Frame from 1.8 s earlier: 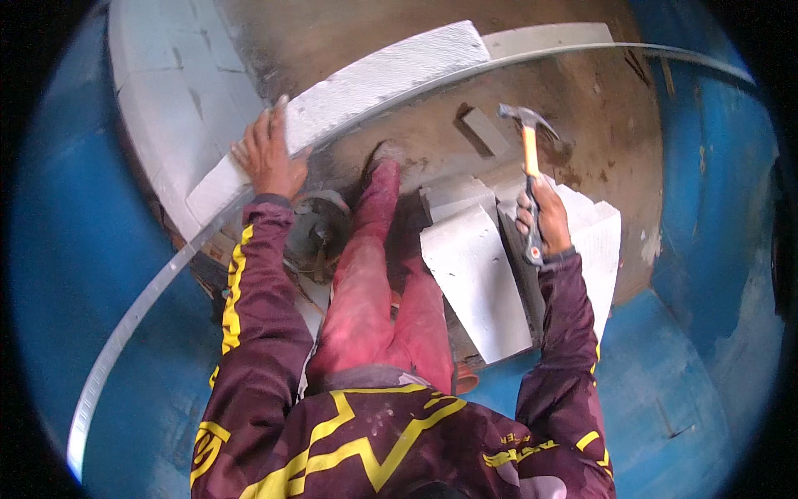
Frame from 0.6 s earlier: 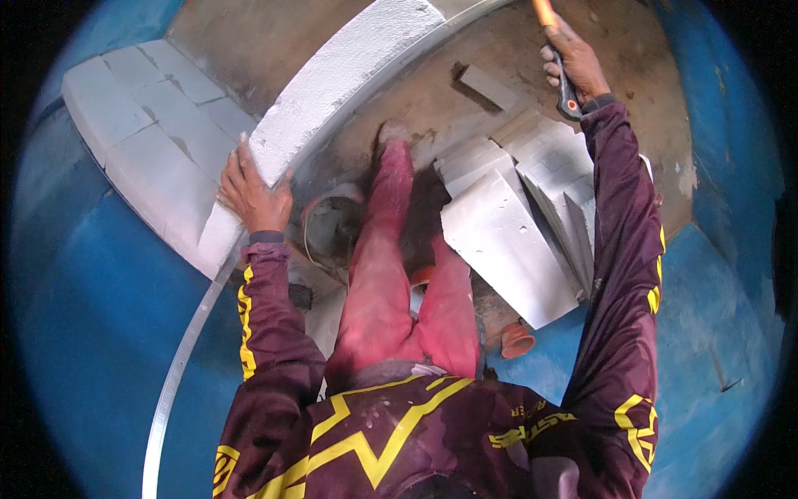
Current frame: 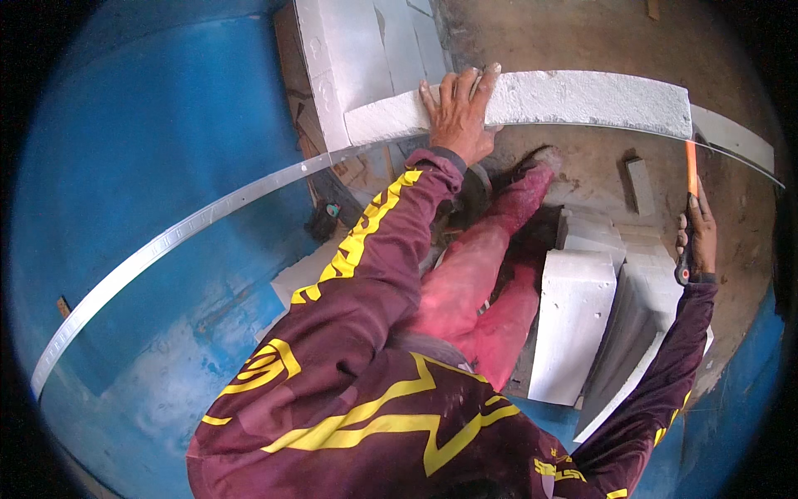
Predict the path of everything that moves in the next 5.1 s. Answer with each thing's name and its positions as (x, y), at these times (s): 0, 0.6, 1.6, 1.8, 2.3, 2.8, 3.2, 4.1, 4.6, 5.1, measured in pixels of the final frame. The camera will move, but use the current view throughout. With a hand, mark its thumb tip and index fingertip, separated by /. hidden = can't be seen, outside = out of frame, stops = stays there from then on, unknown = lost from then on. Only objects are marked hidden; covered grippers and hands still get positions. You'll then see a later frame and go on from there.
claw hammer with orange and black handle: (692, 181) (688, 221) (485, 146) (444, 129) (440, 134) (447, 148) (588, 185) (587, 165) (575, 166) (528, 180)
left hand: (498, 127)/(494, 69) (492, 113)/(473, 59) (391, 105)/(345, 80) (391, 104)/(347, 81) (394, 105)/(355, 79) (392, 106)/(360, 78) (504, 91)/(486, 75) (500, 98)/(481, 90) (493, 91)/(472, 84) (489, 83)/(462, 72)
right hand: (691, 198)/(695, 183) (679, 232)/(679, 222) (518, 193)/(512, 158) (477, 169)/(461, 134) (469, 162)/(457, 133) (476, 185)/(476, 158) (578, 226)/(587, 215) (573, 204)/(590, 196) (556, 207)/(564, 212) (530, 175)/(514, 177)

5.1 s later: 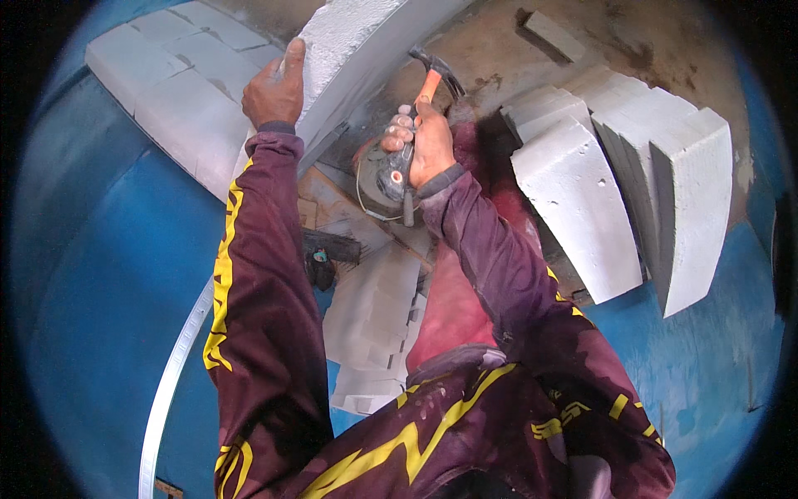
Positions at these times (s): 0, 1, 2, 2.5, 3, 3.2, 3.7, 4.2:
claw hammer with orange and black handle: (424, 100) (367, 73) (594, 212) (585, 216) stops
mortar trowel with wooden handle: (408, 200) (408, 200) (408, 200) (408, 200) (413, 163) (426, 158) (440, 147) (341, 134)
left hand: (301, 44)/(282, 59) (302, 98)/(292, 106) (290, 139)/(269, 126) (466, 265)/(446, 250) (459, 276)/(448, 264) (459, 272)/(448, 260) (475, 259)/(464, 251) (479, 251)/(467, 246)
right hand: (426, 94)/(410, 110) (417, 88)/(431, 75) (597, 243)/(607, 236) (464, 213)/(471, 202) (412, 191)/(419, 172) (428, 182)/(433, 166) (470, 158)/(474, 156) (372, 130)/(364, 113)

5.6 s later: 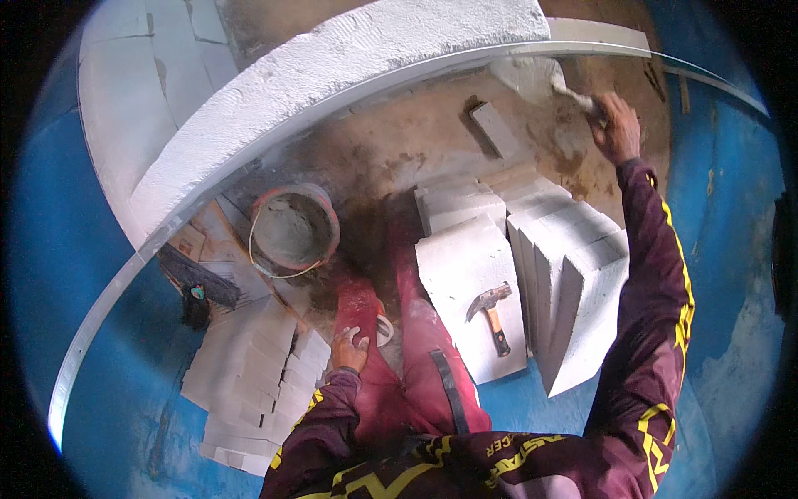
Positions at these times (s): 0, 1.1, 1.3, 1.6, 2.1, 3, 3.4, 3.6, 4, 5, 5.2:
mortar trowel with wooden handle: (552, 85) (359, 208) (295, 219) hidden hidden (316, 266) stops
teal and pink tape measure: (198, 292) (198, 292) (198, 292) (198, 292) (198, 292) (198, 292) (198, 292) (198, 292) (203, 291) (256, 423) (275, 466)
left hand: (367, 341)/(356, 329) (392, 343)/(380, 332) (393, 345)/(381, 333) (396, 343)/(384, 333) (387, 346)/(380, 338) (218, 392)/(212, 400) (220, 402)/(215, 404) (219, 408)/(219, 407) (224, 403)/(226, 402) (230, 398)/(216, 367) (251, 425)/(258, 394)
right hand: (591, 122)/(589, 97) (409, 192)/(387, 181) (334, 199)/(318, 195) (345, 208)/(343, 200) (373, 239)/(374, 213) (393, 282)/(392, 269) (272, 278)/(261, 259) (232, 277)/(215, 266) (218, 284)/(203, 276) (244, 380)/(253, 377) (256, 414)/(254, 399)

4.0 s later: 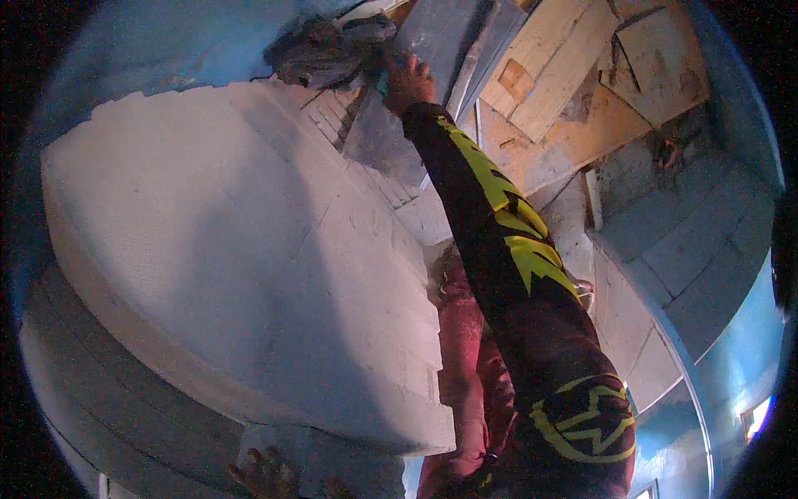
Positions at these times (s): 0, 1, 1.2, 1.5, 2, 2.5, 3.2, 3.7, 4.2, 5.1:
teal and pink tape measure: (388, 82) (581, 482) outside (588, 496) outside (623, 467) (649, 466) (648, 433) (647, 430) (652, 427)
left hand: (321, 436)/(280, 410) (578, 466)/(594, 438) (596, 478)/(598, 461) (612, 466)/(603, 458) (603, 459)/(598, 449) (627, 433)/(619, 430) (642, 426)/(638, 424) (639, 383)/(637, 376) (642, 412)/(643, 409) (652, 407)/(647, 402)
right hand: (380, 99)/(391, 60) (589, 451)/(571, 447) (595, 472)/(583, 464) (594, 473)/(577, 454) (604, 475)/(609, 459) (631, 430)/(633, 424) (595, 413)/(594, 411) (615, 401)/(613, 400) (606, 410)/(603, 405) (569, 416)/(564, 412)

